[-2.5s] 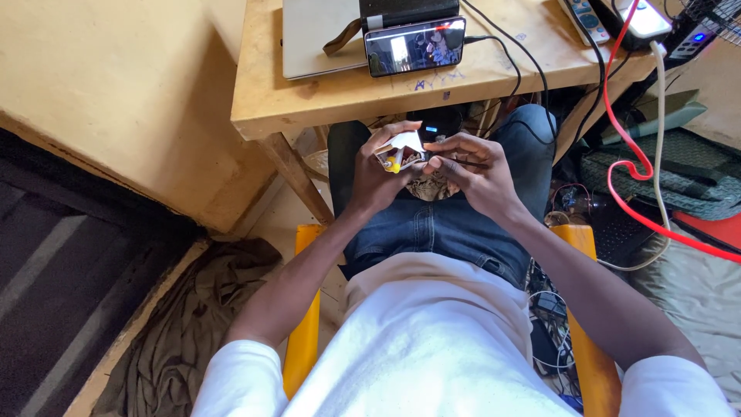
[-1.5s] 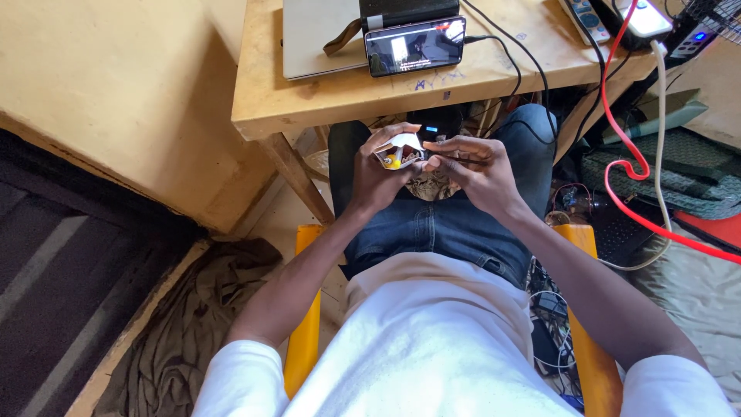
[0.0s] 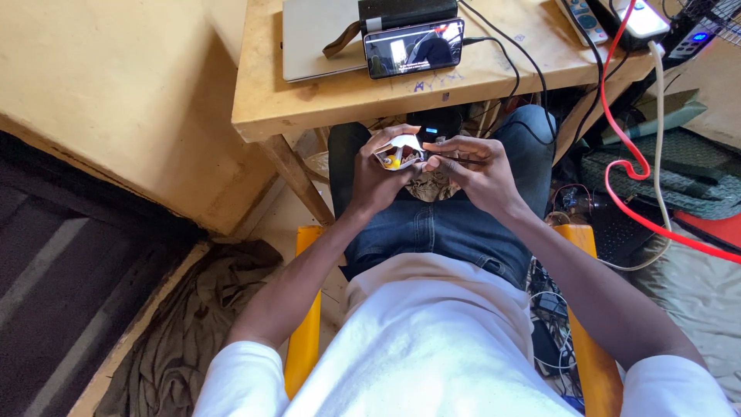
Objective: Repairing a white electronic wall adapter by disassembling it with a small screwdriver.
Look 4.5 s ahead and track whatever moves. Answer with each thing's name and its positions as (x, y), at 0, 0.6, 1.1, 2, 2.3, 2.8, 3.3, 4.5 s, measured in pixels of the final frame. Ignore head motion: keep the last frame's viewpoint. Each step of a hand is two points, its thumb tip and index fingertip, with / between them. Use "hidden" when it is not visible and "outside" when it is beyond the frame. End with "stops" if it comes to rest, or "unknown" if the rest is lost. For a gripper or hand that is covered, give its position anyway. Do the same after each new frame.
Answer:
white plastic adapter housing with yellow parts: (399, 153) (399, 152) (391, 145) (413, 137) (412, 136) (411, 139) (400, 148) (398, 160)
small black screwdriver: (442, 156) (443, 158) (436, 157) (456, 138) (456, 138) (456, 139) (442, 147) (436, 158)
left hand: (429, 165)/(419, 130) (427, 163)/(417, 128) (413, 158)/(396, 114) (410, 172)/(389, 97) (410, 175)/(395, 96) (425, 168)/(396, 99) (420, 155)/(400, 107) (381, 129)/(412, 136)
right hand: (432, 158)/(427, 145) (432, 158)/(430, 143) (432, 154)/(428, 149) (462, 134)/(458, 137) (460, 134)/(457, 138) (459, 136)/(454, 138) (449, 143)/(443, 148) (442, 158)/(437, 165)

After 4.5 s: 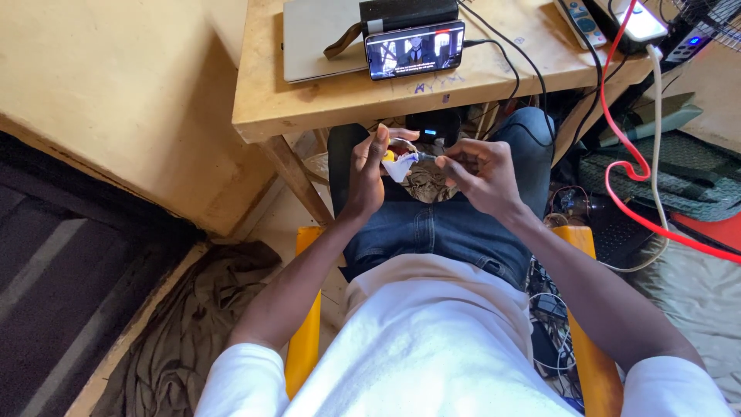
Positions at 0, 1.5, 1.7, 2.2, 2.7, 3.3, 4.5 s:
white plastic adapter housing with yellow parts: (398, 160) (423, 189) (423, 191) (427, 201) (426, 195) stops
small black screwdriver: (437, 158) (420, 222) (416, 225) (421, 231) (439, 228) (437, 223) (440, 220)
left hand: (382, 128)/(413, 135) (433, 158)/(439, 173) (433, 165)/(442, 179) (442, 178)/(452, 182) (439, 172)/(445, 168) (435, 168)/(442, 165) (437, 164)/(447, 165)
right hand: (443, 157)/(438, 164) (437, 160)/(436, 148) (438, 159)/(433, 148) (441, 160)/(436, 162) (446, 152)/(442, 156) (443, 146)/(431, 147) (445, 156)/(437, 152)

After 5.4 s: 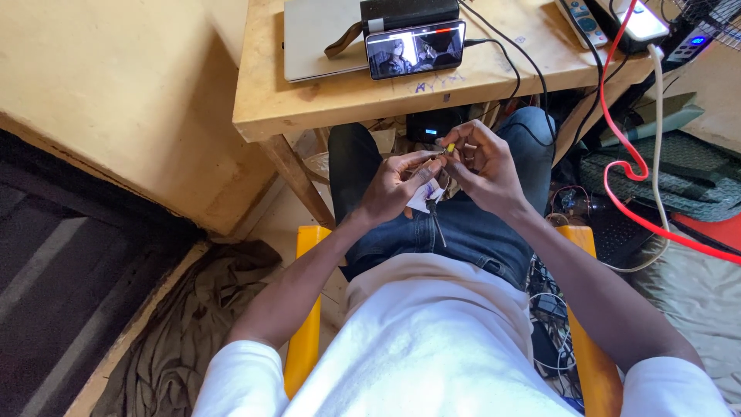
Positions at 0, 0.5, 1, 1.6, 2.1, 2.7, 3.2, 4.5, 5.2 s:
white plastic adapter housing with yellow parts: (426, 189) (428, 180) (422, 172) (425, 175) (421, 170) (430, 164) stops
small black screwdriver: (437, 221) (437, 214) (431, 211) (434, 212) (419, 202) (428, 197) (424, 197) (425, 191) (457, 184)
left hand: (439, 164)/(449, 158) (430, 157)/(441, 144) (429, 149)/(437, 127) (431, 154)/(437, 136) (422, 146)/(430, 126) (430, 153)/(438, 118) (434, 160)/(438, 130) (433, 151)/(440, 129) (431, 180)/(432, 129)
right hand: (440, 157)/(442, 142) (452, 148)/(451, 126) (433, 157)/(431, 144) (438, 155)/(439, 150) (429, 167)/(432, 141) (433, 171)/(436, 138) (438, 164)/(447, 148) (439, 155)/(441, 144) (446, 141)/(443, 122)

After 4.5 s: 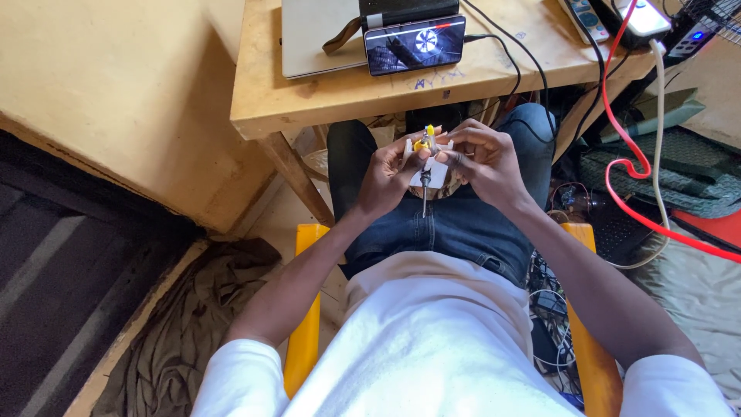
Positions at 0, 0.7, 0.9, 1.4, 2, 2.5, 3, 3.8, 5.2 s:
white plastic adapter housing with yellow parts: (428, 161) (430, 159) (428, 152) (409, 148) (412, 142) (424, 148) (424, 148) (449, 184) (436, 158)
small black screwdriver: (425, 190) (457, 183) (457, 180) (447, 157) (451, 142) (466, 138) (468, 138) (476, 137) (473, 133)
left hand: (433, 150)/(440, 127) (430, 179)/(432, 128) (433, 175)/(428, 126) (425, 162)/(412, 130) (428, 162)/(407, 127) (443, 176)/(424, 122) (444, 173)/(426, 127) (450, 207)/(467, 154) (445, 175)/(427, 116)
right hand: (438, 154)/(441, 143) (446, 140)/(442, 121) (449, 138)/(445, 122) (444, 154)/(436, 149) (453, 141)/(450, 137) (468, 131)/(463, 134) (467, 132)/(463, 133) (466, 133)/(463, 126) (474, 123)/(474, 123)

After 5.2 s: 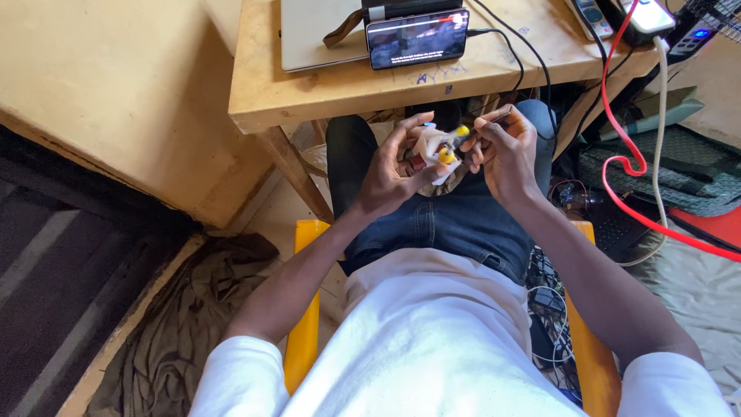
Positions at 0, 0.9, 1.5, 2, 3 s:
white plastic adapter housing with yellow parts: (438, 155) (430, 147) (426, 139) (422, 134) (428, 153)
small black screwdriver: (476, 131) (475, 130) (475, 128) (464, 141) (472, 135)
left hand: (447, 172)/(429, 112) (449, 172)/(436, 132) (437, 156)/(424, 128) (430, 148)/(419, 131) (444, 169)/(430, 137)
right hand: (477, 120)/(477, 120) (478, 120)/(478, 123) (478, 119)/(480, 121) (463, 139)/(471, 141) (471, 127)/(472, 130)

